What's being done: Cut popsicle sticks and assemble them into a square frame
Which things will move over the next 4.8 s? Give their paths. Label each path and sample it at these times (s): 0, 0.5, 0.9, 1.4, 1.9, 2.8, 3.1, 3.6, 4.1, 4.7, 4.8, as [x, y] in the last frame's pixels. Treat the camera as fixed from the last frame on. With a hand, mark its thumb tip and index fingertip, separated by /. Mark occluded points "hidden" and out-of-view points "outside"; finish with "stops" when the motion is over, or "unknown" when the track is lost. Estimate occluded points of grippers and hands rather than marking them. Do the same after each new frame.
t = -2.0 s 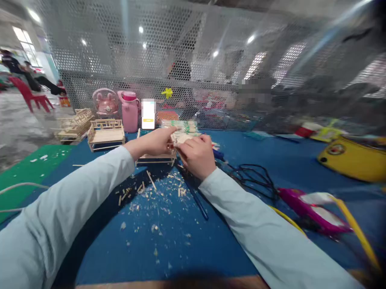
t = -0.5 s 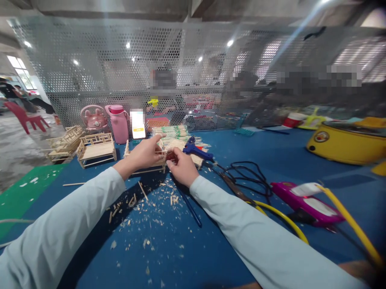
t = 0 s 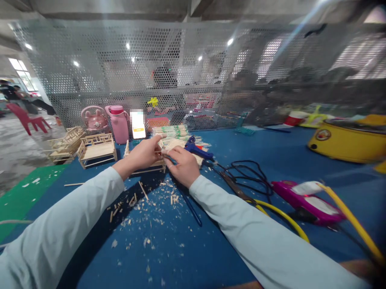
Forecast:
left hand: [161, 156]/[166, 137] [143, 154]/[156, 132] [125, 172]/[125, 162] [149, 183]/[149, 192] [151, 157]/[160, 134] [162, 155]/[165, 137] [163, 155]/[165, 137] [159, 156]/[164, 140] [130, 125]/[132, 122] [135, 189]/[145, 182] [135, 190]/[144, 185]
right hand: [166, 157]/[161, 156] [166, 156]/[164, 157] [172, 150]/[169, 152] [151, 184]/[150, 188] [168, 153]/[165, 155] [167, 158]/[165, 154] [167, 157]/[166, 152] [166, 155]/[164, 158] [179, 150]/[181, 145] [161, 181]/[151, 175] [157, 186]/[146, 183]

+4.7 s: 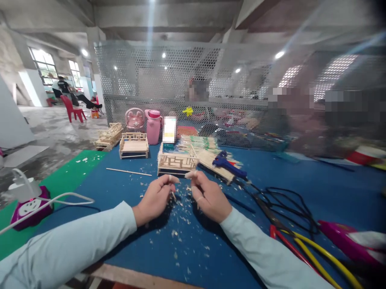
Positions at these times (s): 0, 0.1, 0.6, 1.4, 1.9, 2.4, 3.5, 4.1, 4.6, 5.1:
miniature wooden stick bed frame: [177, 163] [177, 163] [177, 163] [177, 163] [177, 163] [177, 163] [179, 149] [185, 181] [179, 183] [179, 176]
left hand: [169, 188]/[178, 184] [169, 189]/[178, 187] [173, 183]/[178, 185] [179, 189]/[180, 190] [185, 202]/[181, 178] [184, 201]/[185, 198] [163, 152]/[165, 152] [176, 169]/[178, 163] [164, 160]/[168, 169] [165, 170]/[167, 171]
right hand: [195, 187]/[186, 179] [191, 191]/[181, 185] [187, 201]/[183, 194] [186, 192]/[182, 192] [187, 191]/[195, 207] [199, 183]/[209, 197] [204, 171]/[201, 172] [187, 189]/[187, 185] [199, 182]/[197, 174] [194, 179]/[194, 173]

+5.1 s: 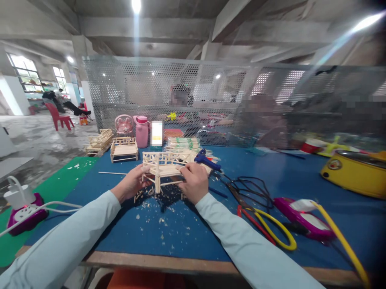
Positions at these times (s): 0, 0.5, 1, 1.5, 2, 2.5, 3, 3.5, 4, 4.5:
miniature wooden stick bed frame: [163, 171] [159, 172] [161, 169] [163, 160] [164, 162] [165, 162] [165, 164] [164, 161] [159, 163] [160, 172]
thin wooden stick: [113, 173] [113, 173] [113, 173] [113, 173] [113, 173] [113, 173] [113, 173] [113, 173] [129, 164] [131, 158]
left hand: [151, 167]/[153, 168] [138, 172]/[147, 160] [145, 168]/[145, 162] unknown
right hand: [176, 173]/[176, 168] [179, 171]/[184, 174] [175, 170]/[186, 183] [171, 167]/[177, 168] [192, 165]/[186, 164] [173, 142]/[173, 145] [172, 159]/[175, 164] [175, 180]/[174, 180] [176, 171]/[175, 170] [181, 175]/[184, 179]

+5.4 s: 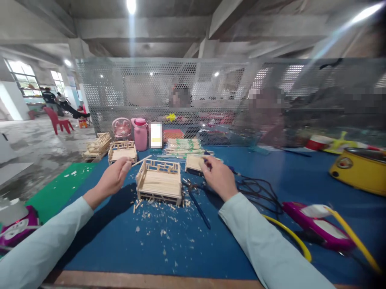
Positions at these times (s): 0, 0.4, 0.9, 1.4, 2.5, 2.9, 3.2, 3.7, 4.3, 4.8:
miniature wooden stick bed frame: [160, 182] [160, 182] [160, 182] [160, 182] [159, 190] [159, 193] [162, 176] [144, 177] [158, 173] [154, 174]
thin wooden stick: [140, 161] [163, 157] [163, 159] [155, 159] [166, 157] [160, 157] [170, 143] [164, 154] [168, 161] [165, 158]
left hand: [132, 164]/[135, 165] [158, 159]/[157, 161] [158, 160]/[158, 162] [135, 162]/[138, 156] [152, 157]/[151, 155] [144, 195]/[142, 189] [144, 159]/[144, 163] [126, 176]/[123, 172] [147, 181]/[149, 175] [142, 183]/[129, 174]
right hand: [201, 164]/[199, 159] [176, 160]/[172, 164] [176, 162]/[174, 163] [175, 162]/[175, 166] [181, 160]/[181, 164] [178, 164]/[180, 168] [180, 159]/[182, 161] [178, 166]/[177, 167] [180, 169]/[180, 170] [181, 167]/[180, 169]

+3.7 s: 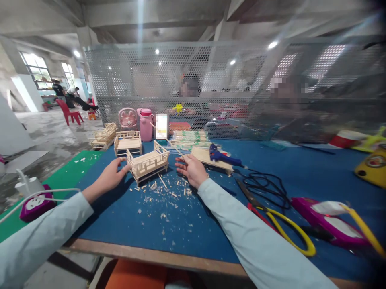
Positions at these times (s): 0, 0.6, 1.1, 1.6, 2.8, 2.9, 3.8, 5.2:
miniature wooden stick bed frame: [148, 164] [162, 159] [157, 160] stops
thin wooden stick: [168, 141] [174, 149] [169, 145] [166, 151] [168, 153] [170, 154] [167, 155] [192, 179]
blue-handled cutting pliers: [228, 192] [228, 192] [228, 192] [228, 192] [228, 192] [228, 192] [228, 192] [190, 161]
bunch of short wooden stick offcuts: [155, 185] [155, 185] [152, 185] [185, 187] [169, 191] stops
left hand: [132, 163]/[129, 160] [152, 170]/[154, 164] [147, 171]/[135, 162] [191, 196]/[187, 182] [146, 150]/[150, 153] [147, 152]/[150, 155] [160, 161]/[162, 154] [178, 183]/[171, 195]
right hand: [183, 157]/[182, 157] [186, 160]/[185, 161] [187, 157]/[185, 159] [185, 159]/[185, 160] [195, 151]/[195, 156] [196, 152]/[195, 157] [175, 158]/[175, 158] [200, 199]/[194, 179]

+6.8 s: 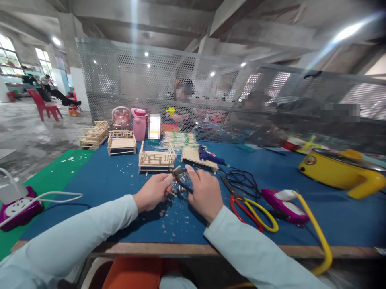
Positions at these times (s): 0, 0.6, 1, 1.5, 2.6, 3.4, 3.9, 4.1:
thin wooden stick: [174, 173] [168, 172] [172, 173] [175, 177] [175, 174] [171, 167] [166, 151] [167, 152]
blue-handled cutting pliers: [182, 178] [199, 178] [197, 181] [200, 183] stops
scissors with red and yellow handles: [241, 201] [241, 201] [241, 201] [244, 199] [192, 190] [222, 191] [233, 190] [237, 189]
left hand: [178, 174]/[172, 185] [167, 178]/[174, 177] [174, 179]/[175, 179] [177, 180]/[179, 180] [176, 180]/[182, 176] [163, 173]/[173, 174] [159, 151]/[164, 151] [159, 151]/[165, 150]
right hand: [193, 192]/[184, 169] [207, 197]/[193, 183] [202, 186]/[206, 176] [240, 204]/[240, 190] [184, 192]/[185, 194] [219, 194]/[218, 186] [190, 158]/[185, 155] [173, 153]/[170, 153]

